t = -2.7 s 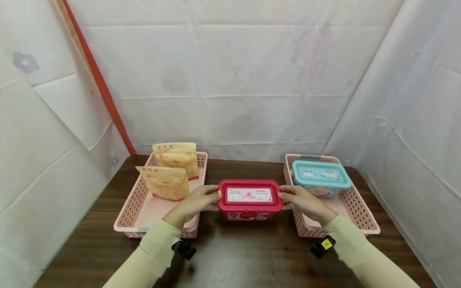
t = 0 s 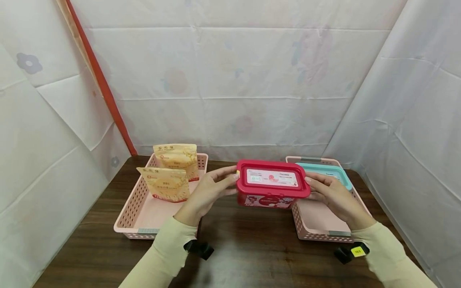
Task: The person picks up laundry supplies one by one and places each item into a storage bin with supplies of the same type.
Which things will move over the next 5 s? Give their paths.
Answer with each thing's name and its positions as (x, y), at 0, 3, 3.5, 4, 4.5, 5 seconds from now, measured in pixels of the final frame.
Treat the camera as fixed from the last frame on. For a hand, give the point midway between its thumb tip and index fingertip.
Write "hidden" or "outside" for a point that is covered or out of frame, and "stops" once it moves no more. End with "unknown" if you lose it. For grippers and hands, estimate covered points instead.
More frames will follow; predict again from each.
red laundry pod box: (272, 183) (342, 201) (338, 204) (336, 208) stops
left hand: (232, 173) (306, 192) (303, 196) (302, 199) stops
right hand: (298, 176) (370, 198) (365, 200) stops

